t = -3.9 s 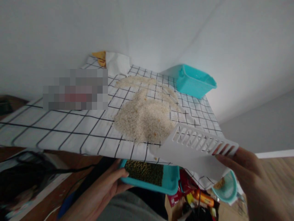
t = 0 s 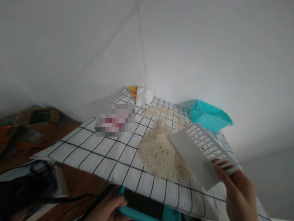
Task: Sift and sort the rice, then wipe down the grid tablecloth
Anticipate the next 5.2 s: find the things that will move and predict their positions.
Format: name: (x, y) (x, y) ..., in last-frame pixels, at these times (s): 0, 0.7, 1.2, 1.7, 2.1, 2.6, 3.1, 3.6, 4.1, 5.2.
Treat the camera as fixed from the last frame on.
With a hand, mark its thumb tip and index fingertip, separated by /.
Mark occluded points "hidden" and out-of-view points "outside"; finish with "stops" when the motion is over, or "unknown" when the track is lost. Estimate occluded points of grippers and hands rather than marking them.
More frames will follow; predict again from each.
white slotted plastic divider: (202, 153) (188, 157) (192, 166) (187, 172) (190, 175) (181, 160) (183, 166) (184, 164) (173, 165) (201, 181)
teal bin of green beans: hidden hidden (146, 208) (145, 208) (145, 209) (145, 207) (144, 207) (144, 207) hidden (151, 214)
right hand: (213, 164)/(211, 161) (202, 167)/(198, 160) (209, 177)/(202, 174) (205, 180)/(200, 177) (207, 183)/(203, 175) (197, 168)/(193, 165) (197, 170)/(193, 168) (199, 169)/(195, 172) (188, 167)/(186, 174) (215, 187)/(211, 186)

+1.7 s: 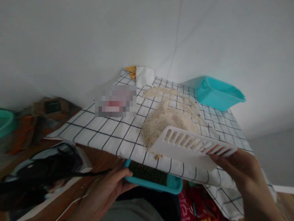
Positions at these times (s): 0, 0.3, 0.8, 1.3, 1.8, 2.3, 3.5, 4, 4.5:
white slotted plastic divider: (191, 147) (194, 150) (185, 137) (187, 142) (188, 140) (176, 141) (205, 155) (199, 149) (206, 150)
teal bin of green beans: (153, 176) (153, 177) (152, 176) (151, 176) (151, 175) hidden (158, 180) (156, 180) (155, 177)
right hand: (209, 154)/(204, 151) (211, 156)/(208, 150) (202, 144)/(198, 141) (201, 145)/(197, 143) (203, 144)/(199, 147) (192, 143)/(190, 149) (219, 160)/(215, 159) (215, 159)/(212, 158) (219, 158)/(216, 155)

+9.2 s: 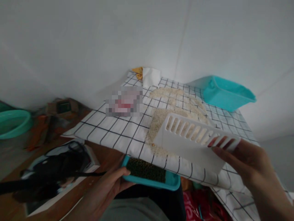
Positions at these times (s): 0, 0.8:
white slotted plastic divider: (195, 141) (194, 147)
right hand: (211, 148)/(206, 144) (213, 156)/(205, 151)

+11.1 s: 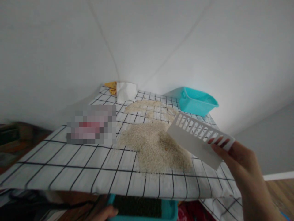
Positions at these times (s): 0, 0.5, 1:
white slotted plastic divider: (199, 139) (206, 153) (207, 161)
right hand: (212, 144)/(208, 142) (221, 162)/(217, 158) (224, 168)/(219, 167)

